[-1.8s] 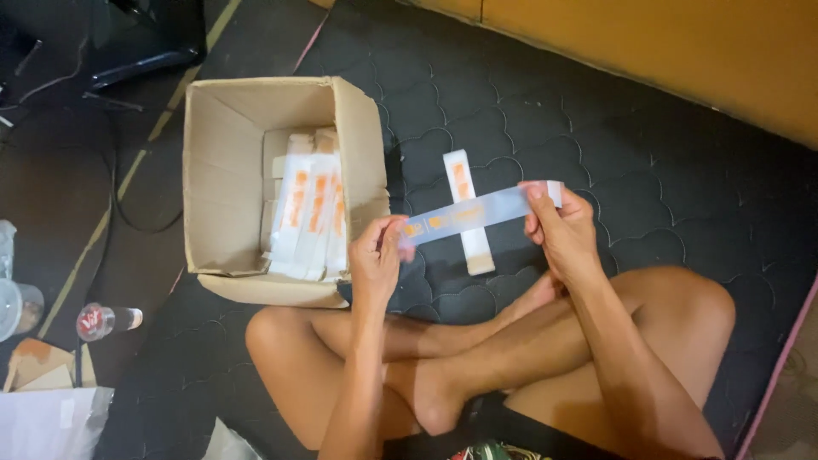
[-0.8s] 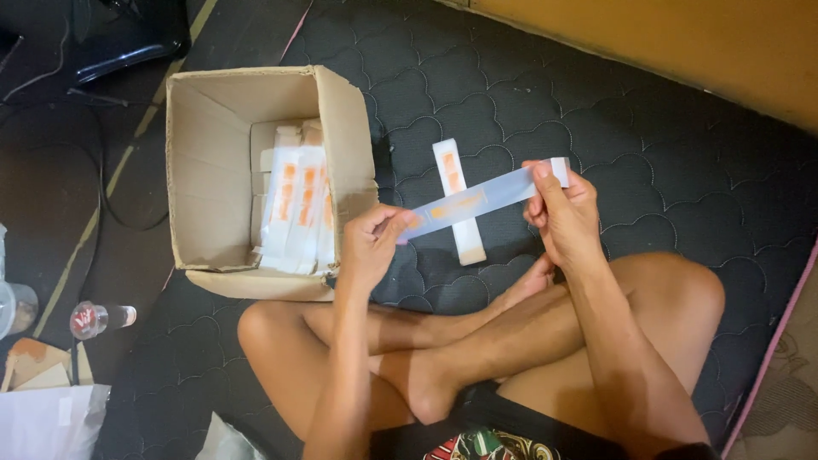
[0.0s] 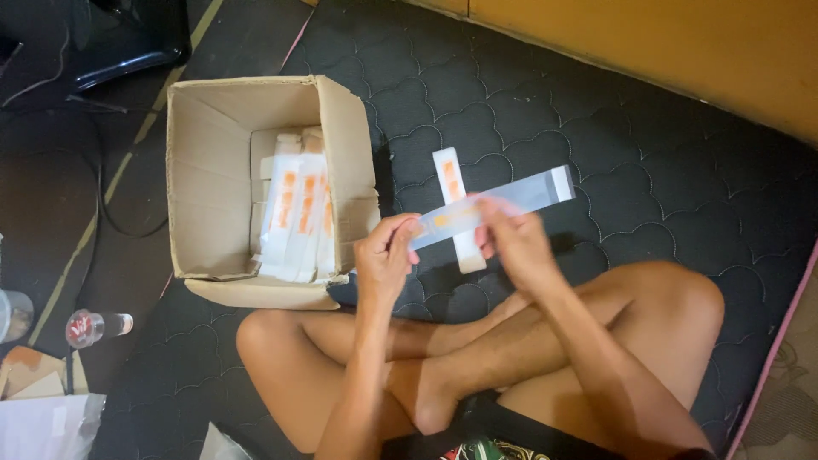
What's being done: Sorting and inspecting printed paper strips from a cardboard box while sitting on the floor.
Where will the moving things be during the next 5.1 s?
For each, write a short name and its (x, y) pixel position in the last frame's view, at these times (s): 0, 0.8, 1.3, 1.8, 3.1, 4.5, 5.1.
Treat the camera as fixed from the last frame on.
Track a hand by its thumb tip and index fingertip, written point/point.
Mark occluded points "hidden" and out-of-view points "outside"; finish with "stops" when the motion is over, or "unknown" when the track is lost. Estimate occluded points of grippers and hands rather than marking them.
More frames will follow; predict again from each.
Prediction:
translucent strip with orange print: (491, 206) (463, 207) (463, 204) (472, 202) (466, 228) (463, 210) (445, 215)
left hand: (411, 222)/(420, 216) (392, 232)/(385, 206) (387, 236)/(384, 235) (380, 245)/(402, 218) (469, 236)/(463, 239) (409, 226)/(409, 229) (393, 235)/(396, 237)
right hand: (483, 200)/(472, 219) (527, 182)/(514, 174) (539, 183)/(532, 179) (535, 182)/(550, 159) (494, 220)/(459, 218) (510, 208)/(507, 206) (534, 179)/(521, 175)

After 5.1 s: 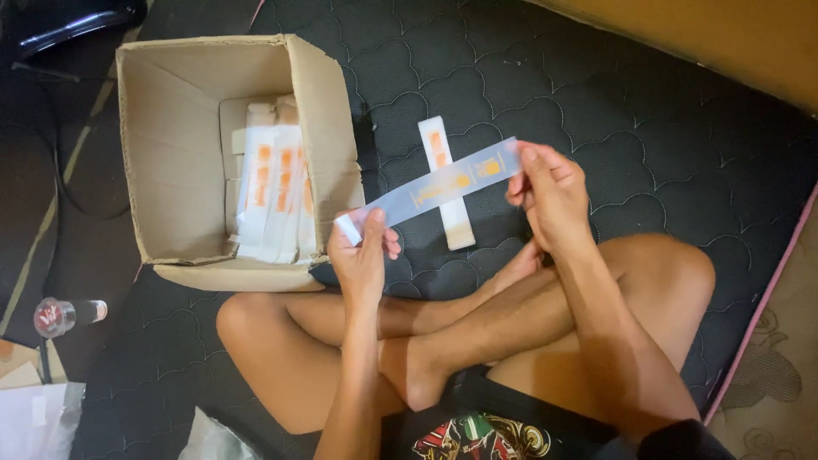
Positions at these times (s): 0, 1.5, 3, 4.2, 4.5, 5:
translucent strip with orange print: (432, 190) (461, 192) (446, 166) (445, 179) stops
left hand: (377, 213)/(381, 215) (400, 234)/(387, 202) (424, 209)/(418, 196) (431, 192)/(426, 168) stops
right hand: (526, 150)/(513, 146) (530, 158)/(542, 123) (465, 187)/(475, 146) (462, 191)/(457, 179) stops

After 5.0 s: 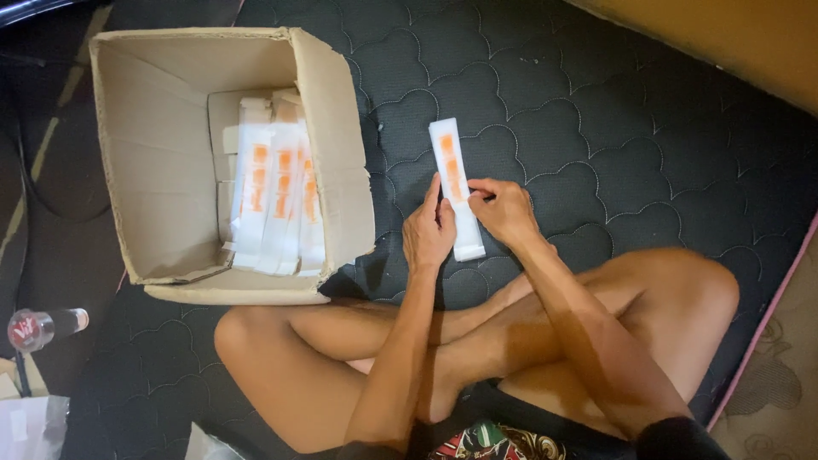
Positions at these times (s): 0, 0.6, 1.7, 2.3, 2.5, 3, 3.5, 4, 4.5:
translucent strip with orange print: hidden hidden hidden (345, 255) (410, 252) (438, 233) (468, 241) (464, 223) (474, 226)
left hand: (443, 204)/(437, 175) (439, 199)/(430, 171) (319, 215)/(321, 213) (313, 275)/(322, 260) (358, 287)/(365, 271) (392, 255)/(396, 248) (430, 252)/(434, 250) (465, 200)/(472, 198) (462, 238)/(469, 240)
right hand: (474, 200)/(467, 185) (475, 194)/(475, 181) (335, 242)/(349, 182) (418, 189)/(389, 182) (478, 200)/(468, 196) (513, 197)/(513, 173) (535, 201)/(535, 184) (477, 191)/(473, 183) (529, 159)/(523, 151)

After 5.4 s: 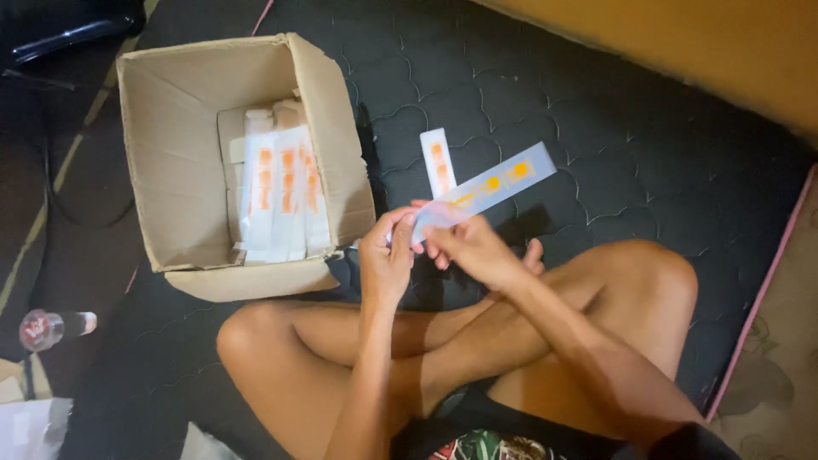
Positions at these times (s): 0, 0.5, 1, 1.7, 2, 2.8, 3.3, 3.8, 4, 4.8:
translucent strip with orange print: (470, 198) (436, 199) (429, 202) (434, 197) (416, 243) (419, 228) (387, 218) (455, 183) (452, 196) (443, 216)
left hand: (406, 217)/(416, 210) (365, 210)/(379, 203) (365, 213)/(373, 202) (357, 222)/(370, 208) (373, 225)/(393, 225) (366, 178)/(383, 166) (313, 187)/(336, 176) (394, 216)/(400, 204) (406, 219)/(412, 209) (409, 242)/(379, 196)
right hand: (419, 227)/(422, 239) (491, 167)/(477, 177) (508, 161)/(490, 167) (515, 155)/(497, 159) (517, 155)/(484, 158) (430, 224)/(431, 240) (444, 237)/(438, 236) (447, 206)/(449, 205) (433, 200)/(435, 237) (511, 166)/(493, 166)

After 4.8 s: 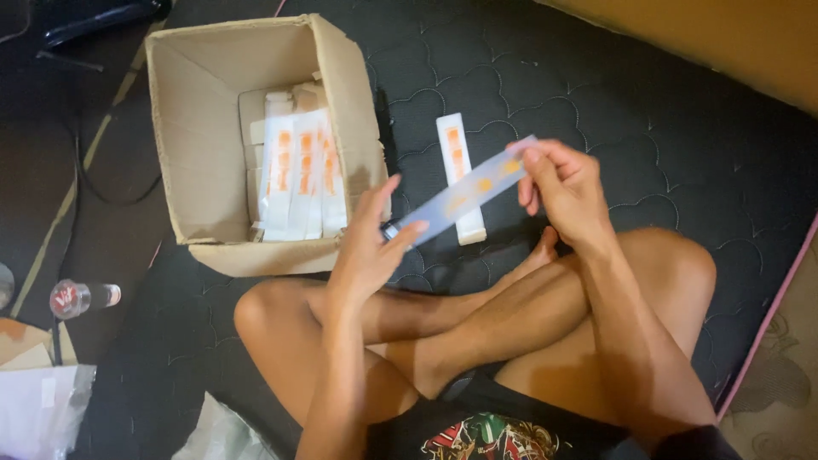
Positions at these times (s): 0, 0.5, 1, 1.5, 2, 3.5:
translucent strip with orange print: (460, 198) (461, 215) (461, 196) (437, 171) (462, 227) (447, 246)
left hand: (425, 221)/(397, 177) (454, 228)/(461, 232) (391, 238)/(398, 227) (381, 212)/(382, 194) (449, 208)/(447, 181) (466, 210)/(468, 208)
right hand: (530, 150)/(511, 149) (522, 154)/(505, 155) (533, 143)/(517, 148) (506, 173)/(514, 135) (460, 212)/(457, 221) (460, 188)/(448, 195)

